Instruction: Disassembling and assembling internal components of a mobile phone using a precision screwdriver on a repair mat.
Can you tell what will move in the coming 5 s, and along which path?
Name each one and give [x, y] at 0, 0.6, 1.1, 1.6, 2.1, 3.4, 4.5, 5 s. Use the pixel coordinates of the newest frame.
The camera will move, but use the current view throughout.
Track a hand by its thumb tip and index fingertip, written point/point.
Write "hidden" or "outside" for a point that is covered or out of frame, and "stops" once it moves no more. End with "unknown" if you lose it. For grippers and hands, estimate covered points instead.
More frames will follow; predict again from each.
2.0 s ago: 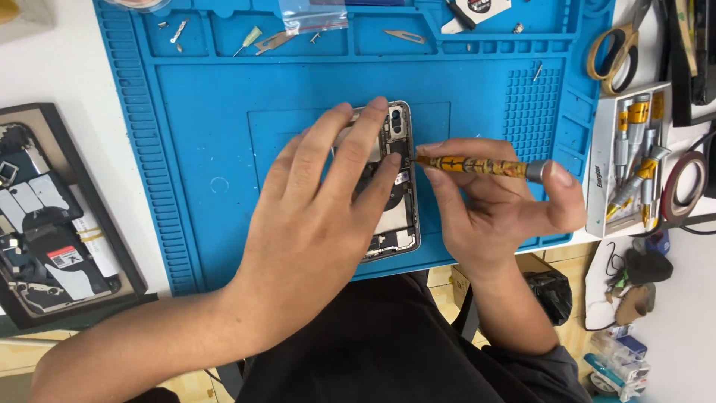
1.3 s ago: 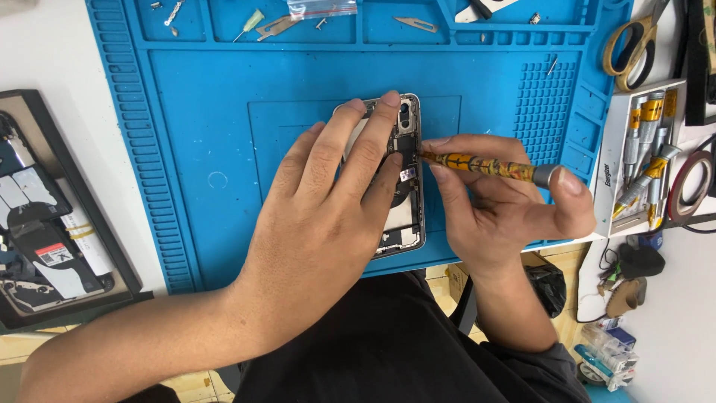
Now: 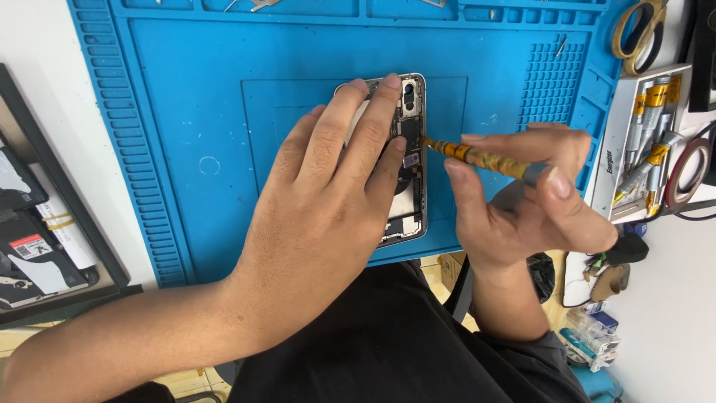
orange patterned precision screwdriver: [488, 160] [487, 158] [486, 163] [479, 146] [495, 166] [699, 133] [626, 247] [673, 350]
open phone housing: [397, 162] [399, 164] [415, 179] [421, 183] [403, 179] [446, 218] [437, 226] [437, 226]
left hand: [397, 154]/[394, 130] [400, 153]/[395, 133] [386, 165]/[424, 148] [389, 170]/[435, 152] [370, 176]/[403, 147] [424, 187]/[475, 174] [485, 338]/[501, 319] [481, 323]/[493, 309]
right hand: [453, 159]/[552, 184] [443, 170]/[536, 181] [478, 162]/[530, 165] [455, 151]/[534, 145] [464, 161]/[557, 176] [614, 135]/outside [553, 268]/outside [542, 299]/outside

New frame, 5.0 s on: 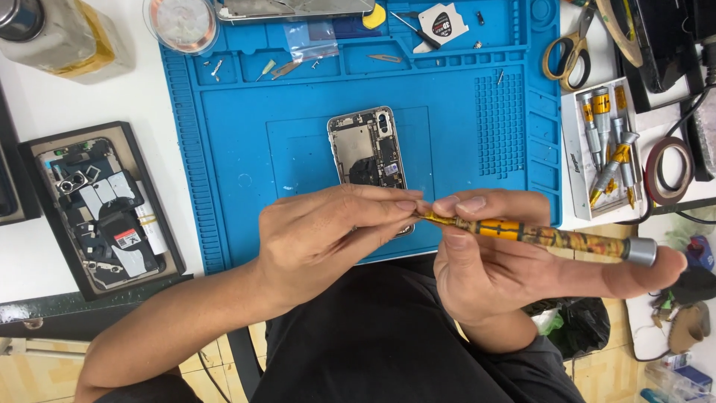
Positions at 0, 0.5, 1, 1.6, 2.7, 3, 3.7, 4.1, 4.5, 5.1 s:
orange patterned precision screwdriver: [537, 234] [533, 233] [459, 164] [435, 151] [425, 165] [430, 168] [426, 165] [427, 169] [429, 165] hidden
open phone housing: [368, 166] [368, 166] [366, 157] [369, 152] [368, 154] [364, 151] [368, 155] [369, 156] [372, 156] [424, 181]
left hand: [413, 232]/[408, 209] [417, 224]/[412, 203] [387, 178]/[393, 170] [385, 174]/[386, 155] [383, 178]/[384, 154] [384, 158]/[380, 147] [352, 138]/[367, 132] [351, 140]/[367, 130] [350, 138]/[368, 129] [351, 139]/[399, 124]
right hand: [461, 222]/[554, 222] [454, 215]/[567, 240] [434, 172]/[498, 168] [419, 164]/[462, 151] [420, 178]/[446, 171] [426, 178]/[456, 178] [414, 179]/[454, 172] [425, 186]/[456, 179] [429, 182]/[461, 180] [436, 193]/[450, 190]

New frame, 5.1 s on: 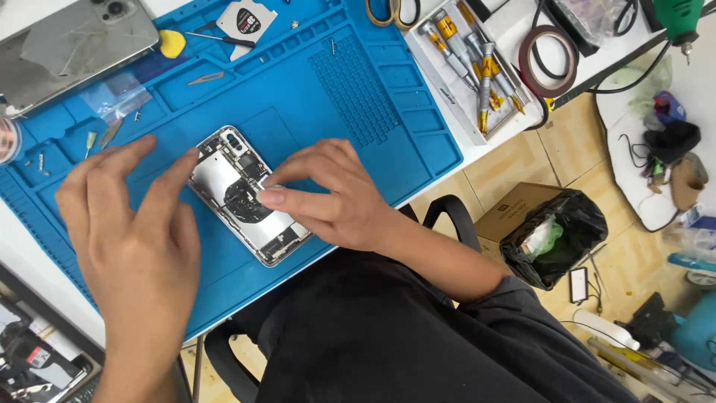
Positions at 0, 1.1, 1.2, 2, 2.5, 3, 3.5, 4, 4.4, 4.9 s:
open phone housing: [246, 196] [238, 218] [235, 219] [250, 227] [254, 215] stops
L-shaped phone battery: [25, 345] [25, 345] [25, 345] [25, 345] [25, 345] [31, 343] [2, 384] [70, 208] [100, 191] [113, 182]
front camera module with flex cables: hidden hidden hidden outside outside outside outside outside outside [129, 366]
left hand: [153, 187]/[190, 153] outside outside outside outside outside outside outside outside outside
right hand: [280, 197]/[265, 197] [266, 294]/[280, 231] [228, 294]/[247, 229] [277, 280]/[199, 226] outside outside outside outside [37, 218]/[9, 186] [208, 378]/[178, 353]

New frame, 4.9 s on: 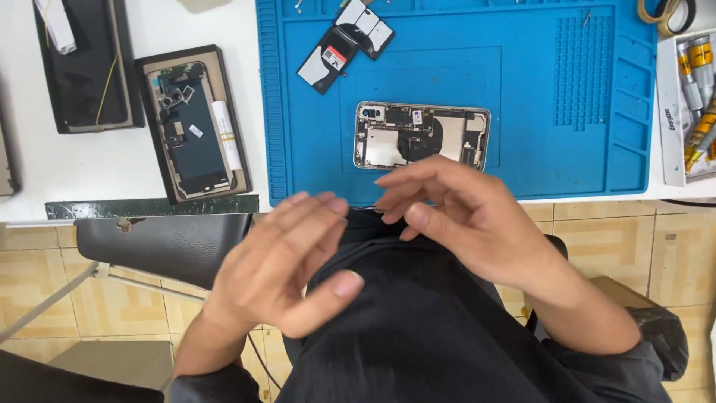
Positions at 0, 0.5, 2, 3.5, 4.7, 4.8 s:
front camera module with flex cables: [282, 195] [402, 210] [367, 160] [365, 142] stops
left hand: [351, 276]/[333, 211] [433, 283]/[438, 277] [368, 154]/[362, 129] [361, 139]/[328, 110] [366, 133]/[343, 109] [368, 135]/[344, 109]
right hand: [407, 215]/[382, 186] [418, 209]/[406, 193] [395, 167]/[387, 120] [376, 122]/[375, 115] [391, 122]/[376, 107] [393, 120]/[373, 109]

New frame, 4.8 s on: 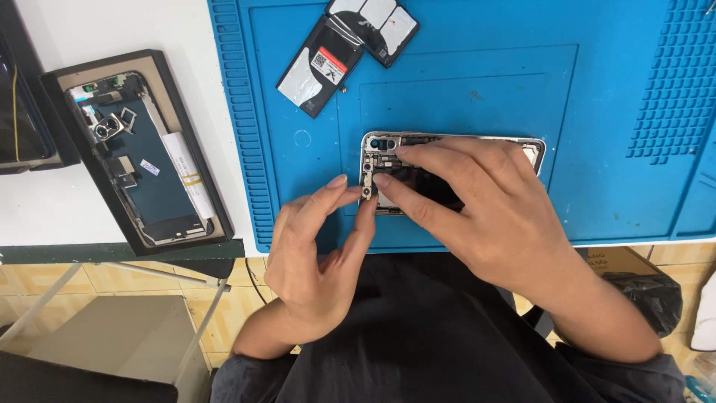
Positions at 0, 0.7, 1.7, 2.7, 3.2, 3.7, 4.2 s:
left hand: [373, 197]/[338, 184] [377, 192]/[339, 167] [374, 223]/[363, 211] [394, 254]/[378, 207] [397, 256]/[378, 206] [404, 257]/[378, 205] [407, 258]/[379, 202]
right hand: [408, 184]/[380, 173] [401, 173]/[378, 166] [396, 175]/[373, 164] [406, 178]/[384, 173] [408, 175]/[383, 168] [402, 177]/[383, 169] [400, 174]/[381, 169]

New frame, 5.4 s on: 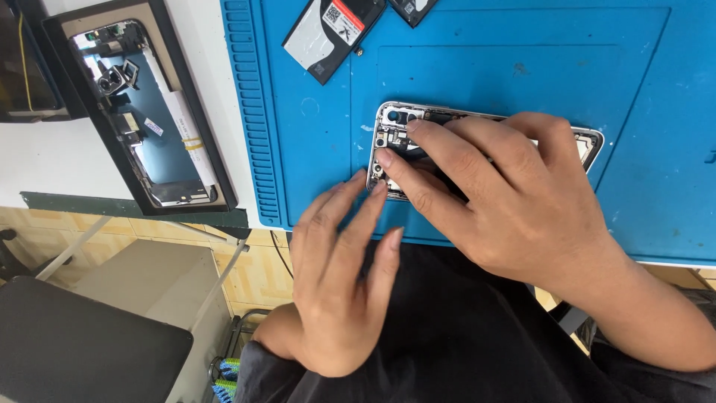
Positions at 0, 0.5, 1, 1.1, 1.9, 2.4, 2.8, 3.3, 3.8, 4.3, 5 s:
open phone housing: [479, 157] [487, 157] [490, 158] [490, 157] [485, 160] [480, 159] [457, 159] [432, 151] [447, 157] [481, 163] [491, 169]
front camera module with flex cables: [379, 156] [383, 154] [386, 155] [387, 154] [383, 156] [380, 155] [372, 153] [363, 148] [368, 151] [386, 155] [393, 160]
left hand: [396, 232]/[379, 191] [383, 180]/[370, 150] [383, 181]/[375, 152] [384, 179]/[376, 151] [379, 179]/[368, 148] [392, 192]/[358, 151] [408, 205]/[396, 169] [382, 198]/[378, 158] [407, 193]/[384, 149] [432, 198]/[406, 147] [438, 200]/[413, 154]
right hand: [413, 158]/[384, 147] [417, 155]/[388, 144] [422, 157]/[392, 146] [423, 156]/[394, 145] [427, 163]/[388, 147] [426, 172]/[408, 146] [412, 155]/[395, 133] [406, 157]/[392, 132] [406, 163]/[396, 136] [428, 172]/[421, 137] [444, 173]/[431, 144]

